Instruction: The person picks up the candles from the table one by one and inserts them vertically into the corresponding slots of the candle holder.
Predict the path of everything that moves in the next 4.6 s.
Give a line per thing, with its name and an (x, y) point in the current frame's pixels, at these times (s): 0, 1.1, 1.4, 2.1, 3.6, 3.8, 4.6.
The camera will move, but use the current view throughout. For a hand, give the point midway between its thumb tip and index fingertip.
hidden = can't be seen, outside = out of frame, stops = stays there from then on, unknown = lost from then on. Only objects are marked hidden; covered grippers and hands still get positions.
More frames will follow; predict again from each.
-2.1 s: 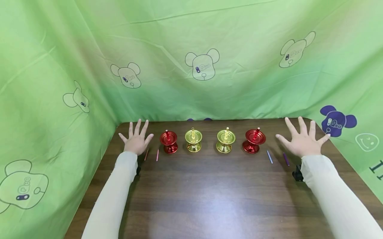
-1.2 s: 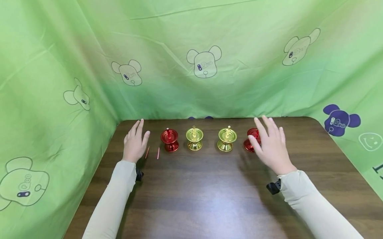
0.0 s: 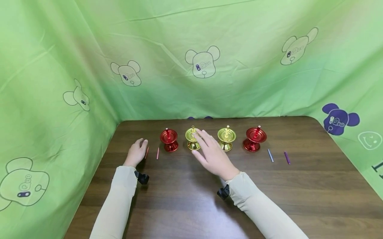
red candle: (147, 152) (147, 153) (147, 153) hidden (146, 152) (146, 151) (152, 141)
left hand: (154, 139) (158, 149) (158, 150) (158, 150) (156, 146) (157, 144) (162, 134)
right hand: (203, 142) (180, 146) stops

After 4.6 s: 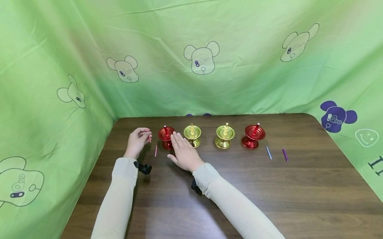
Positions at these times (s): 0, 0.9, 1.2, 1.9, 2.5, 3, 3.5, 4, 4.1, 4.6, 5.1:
red candle: (150, 139) (159, 125) (161, 123) (165, 122) (165, 122) (165, 122) (164, 121) stops
left hand: (160, 131) (168, 119) (170, 117) (173, 117) (174, 119) (174, 119) (173, 119) (171, 122) (171, 123) (163, 127) (162, 137)

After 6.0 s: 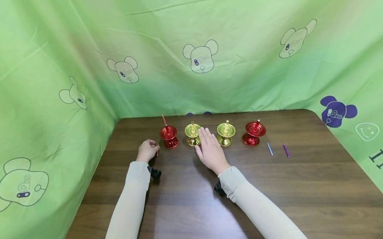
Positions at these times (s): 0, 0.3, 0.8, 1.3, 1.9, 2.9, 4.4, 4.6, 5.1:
pink candle: (158, 151) (158, 150) (159, 150) (158, 150) (157, 151) (159, 148) (178, 134) (180, 131) (187, 123)
left hand: (167, 145) (168, 146) (168, 147) (168, 148) (167, 148) (168, 143) (188, 130) (190, 127) (196, 119)

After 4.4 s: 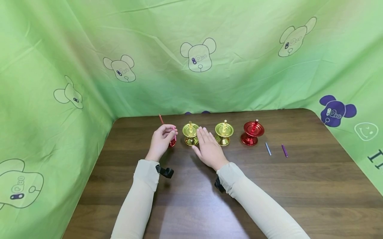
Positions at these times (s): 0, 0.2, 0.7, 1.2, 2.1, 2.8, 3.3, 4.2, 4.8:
pink candle: (175, 134) (178, 131) (184, 123) (188, 118) stops
left hand: (186, 130) (188, 127) (194, 119) (197, 114) (200, 115) (201, 117) (199, 117) (194, 131) (218, 136)

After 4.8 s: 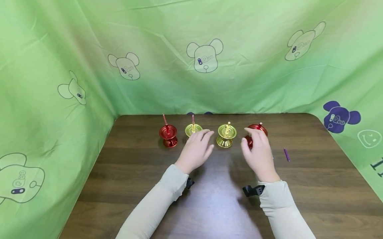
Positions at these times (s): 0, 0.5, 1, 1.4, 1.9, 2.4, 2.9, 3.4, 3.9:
blue candle: (271, 152) (271, 152) (271, 152) (270, 149) hidden hidden hidden (257, 153) (252, 148)
left hand: (222, 138) (234, 147) (236, 148) unknown
right hand: (254, 134) (283, 136) (284, 147) (280, 147) (278, 149) (278, 149) (275, 147) (268, 146) (262, 143)

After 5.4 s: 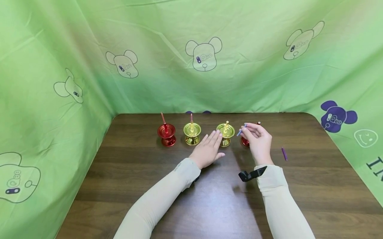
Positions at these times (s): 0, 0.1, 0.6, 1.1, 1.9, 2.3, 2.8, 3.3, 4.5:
blue candle: (241, 131) (240, 129) (237, 123) (235, 118) (230, 118) stops
right hand: (253, 126) (252, 124) (250, 118) (249, 113) (244, 112) (242, 112) (239, 114) (239, 114) (264, 114)

